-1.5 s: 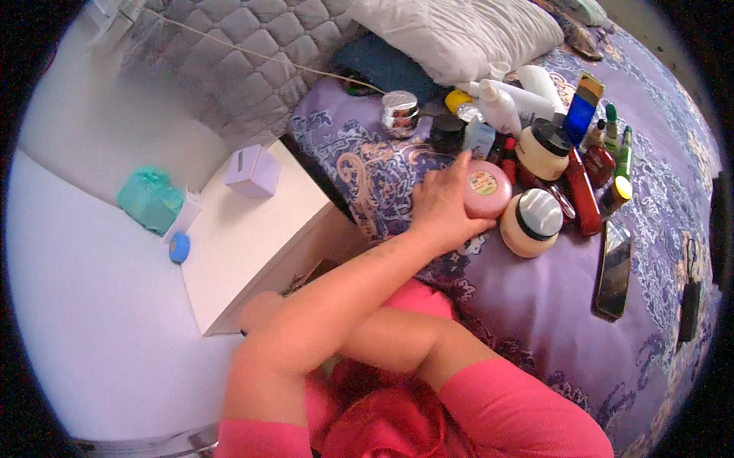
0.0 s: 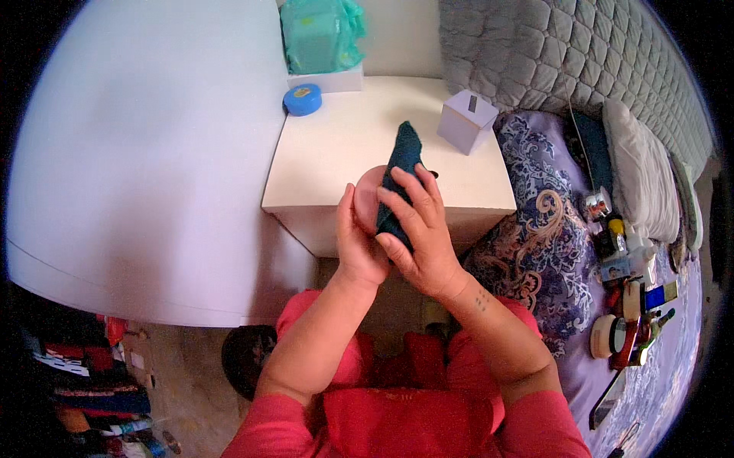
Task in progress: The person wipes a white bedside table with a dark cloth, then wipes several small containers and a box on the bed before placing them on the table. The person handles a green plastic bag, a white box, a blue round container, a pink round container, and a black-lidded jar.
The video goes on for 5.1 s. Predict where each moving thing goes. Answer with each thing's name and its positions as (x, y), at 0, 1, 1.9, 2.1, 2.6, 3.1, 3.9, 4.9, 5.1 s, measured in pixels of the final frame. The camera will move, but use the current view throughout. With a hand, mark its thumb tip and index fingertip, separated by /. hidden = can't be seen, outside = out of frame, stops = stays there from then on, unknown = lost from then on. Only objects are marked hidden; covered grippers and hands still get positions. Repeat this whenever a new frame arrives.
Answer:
pink round container: (370, 199) (396, 229) (413, 246) (393, 225) hidden hidden hidden (381, 203) (388, 203)
dark teal cloth: (400, 177) (409, 198) (440, 241) (410, 236) (407, 181) (416, 246) (405, 202) (402, 217) (404, 226)
left hand: (345, 189)/(388, 168) (375, 202)/(406, 194) (407, 210)/(434, 209) (383, 199)/(419, 194) (379, 209)/(417, 200) (401, 212)/(431, 207) (383, 212)/(415, 202) (362, 200)/(399, 184) (371, 196)/(398, 181)
right hand: (378, 240)/(381, 192) (405, 206)/(414, 179) (420, 194)/(426, 178) (410, 201)/(423, 173) (380, 241)/(374, 209) (400, 218)/(406, 192) (381, 236)/(381, 209) (385, 224)/(410, 179) (400, 210)/(420, 171)

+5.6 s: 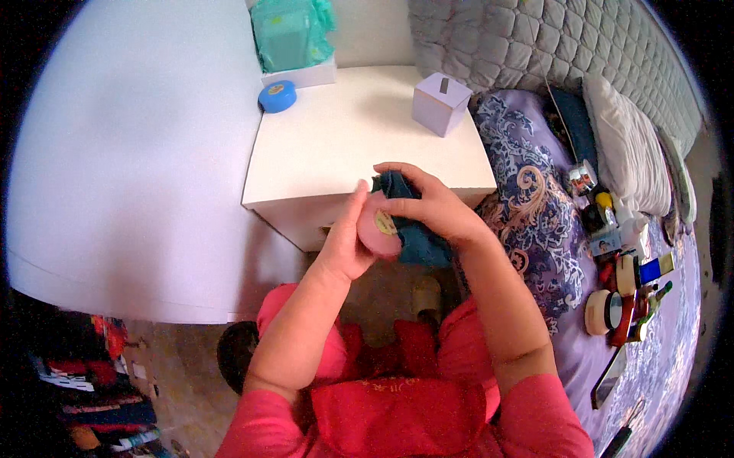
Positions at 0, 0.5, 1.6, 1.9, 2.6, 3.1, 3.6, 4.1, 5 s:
pink round container: (381, 226) (371, 176) (376, 178) (382, 226) (361, 181) (377, 187) (380, 189) (367, 185) (375, 173)
dark teal cloth: (415, 229) (390, 203) (389, 209) (412, 227) (375, 210) (395, 213) (404, 210) (375, 220) (385, 208)
left hand: (357, 186)/(391, 190) (351, 179)/(379, 169) (348, 173)/(373, 165) (370, 195)/(387, 190) (331, 181)/(363, 173) (344, 177)/(358, 165) (346, 179)/(372, 175) (339, 175)/(354, 162) (350, 172)/(366, 163)
right hand: (384, 206)/(380, 170) (381, 186)/(416, 151) (385, 183)/(412, 151) (388, 192)/(389, 169) (368, 197)/(402, 161) (395, 171)/(399, 151) (401, 170)/(400, 154) (376, 190)/(394, 159) (383, 186)/(416, 157)

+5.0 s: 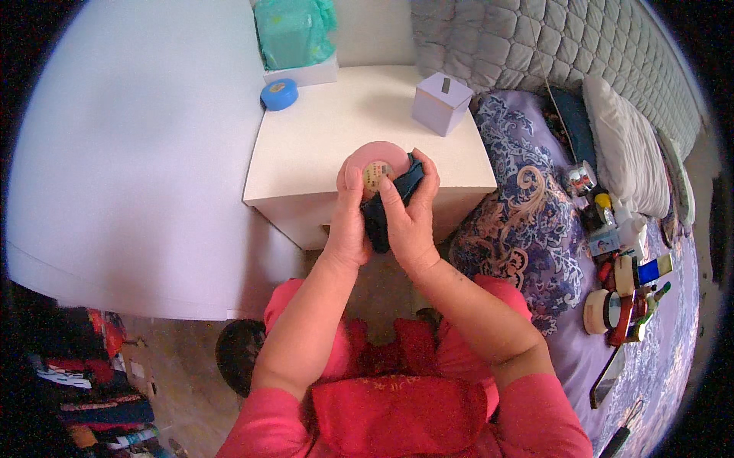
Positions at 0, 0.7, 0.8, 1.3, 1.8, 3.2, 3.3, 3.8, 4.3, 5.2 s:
pink round container: (376, 171) (385, 180) (387, 172) (377, 189) (388, 179) (378, 173) (377, 177) (365, 220) (390, 178) (387, 206)
dark teal cloth: (385, 206) (403, 208) (392, 209) (396, 223) (410, 207) (381, 215) (381, 220) (396, 240) (375, 182) (421, 212)
left hand: (351, 170)/(367, 161) (354, 178)/(376, 172) (348, 174)/(376, 169) (353, 171)/(376, 164) (348, 174)/(369, 164) (346, 167)/(365, 158) (344, 167)/(363, 158) (352, 186)/(372, 178) (366, 175)/(390, 173) (350, 182)/(377, 180)
right hand: (384, 183)/(416, 155) (408, 164)/(413, 149) (407, 167)/(421, 152) (388, 182)/(400, 156) (411, 163)/(418, 145) (380, 185)/(413, 157) (382, 185)/(409, 156) (378, 193)/(376, 173) (347, 236)/(338, 186) (429, 150)/(410, 157)

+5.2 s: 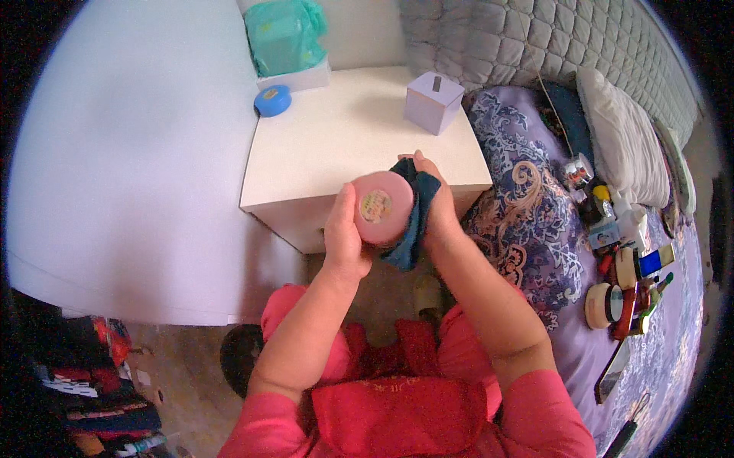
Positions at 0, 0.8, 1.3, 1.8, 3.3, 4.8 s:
pink round container: (381, 207) (376, 188) (389, 224) (348, 200) (265, 93) (271, 86)
dark teal cloth: (415, 212) (404, 204) (422, 220) (363, 197) (414, 189) (413, 151)
left hand: (343, 186)/(371, 182) (366, 194)/(356, 174) (366, 194)/(380, 185) (326, 191)/(349, 179) (259, 90)/(258, 96) (588, 332)/(623, 280)
right hand: (421, 150)/(403, 157) (403, 159)/(400, 149) (388, 180)/(388, 169) (354, 205)/(365, 172) (426, 148)/(421, 141) (445, 124)/(442, 120)

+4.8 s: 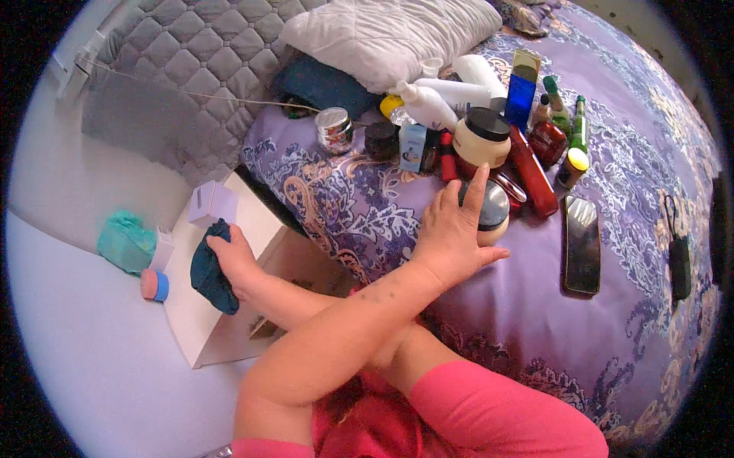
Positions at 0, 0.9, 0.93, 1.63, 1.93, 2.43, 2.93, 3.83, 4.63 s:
dark teal cloth: (212, 270) (191, 285) (191, 305) (212, 277) (221, 273) (229, 308) (227, 262) (246, 201) (189, 310)
cream jar with black lid: (486, 213) (212, 312) (217, 316) (229, 315) (215, 316) (206, 318) (209, 293) (232, 238) (232, 238)
lavender cube box: (213, 204) (213, 204) (213, 204) (213, 204) (213, 204) (213, 204) (213, 204) (220, 194) (189, 313)
left hand: (498, 248)/(480, 165) (236, 310)/(202, 303) (235, 310)/(205, 300) (260, 321)/(215, 299) (247, 323)/(209, 298) (226, 311)/(200, 307) (234, 282)/(207, 282) (239, 204)/(206, 185) (189, 314)/(181, 307)
right hand: (210, 234)/(214, 227) (194, 288)/(182, 268) (199, 308)/(180, 286) (203, 289)/(208, 270) (202, 264)/(211, 256) (206, 302)/(214, 277) (215, 235)/(220, 227) (245, 174)/(247, 171) (212, 327)/(185, 301)

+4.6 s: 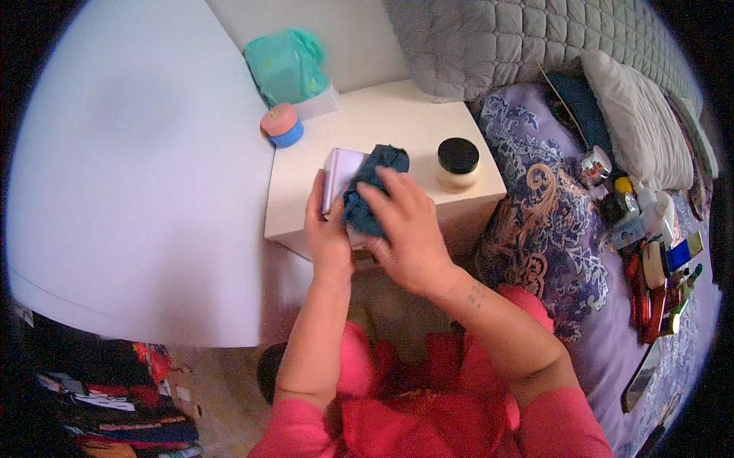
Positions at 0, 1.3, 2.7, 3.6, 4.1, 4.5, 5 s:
dark teal cloth: (370, 189) (373, 185) (425, 206) (409, 208) (438, 193) (401, 216) (406, 207)
lavender cube box: (343, 187) (332, 177) (385, 205) (372, 207) (385, 214) (307, 178) (280, 149)
left hand: (343, 189)/(325, 171) (295, 192)/(330, 169) (391, 225)/(367, 177) (380, 221)/(364, 182) (380, 228)/(366, 178) (334, 187)/(294, 162) (297, 153)/(268, 140)
right hand: (378, 226)/(380, 177) (353, 246)/(359, 192) (422, 162)/(419, 160) (404, 170)/(399, 163) (438, 156)/(404, 165) (421, 175)/(390, 183) (426, 163)/(400, 173)

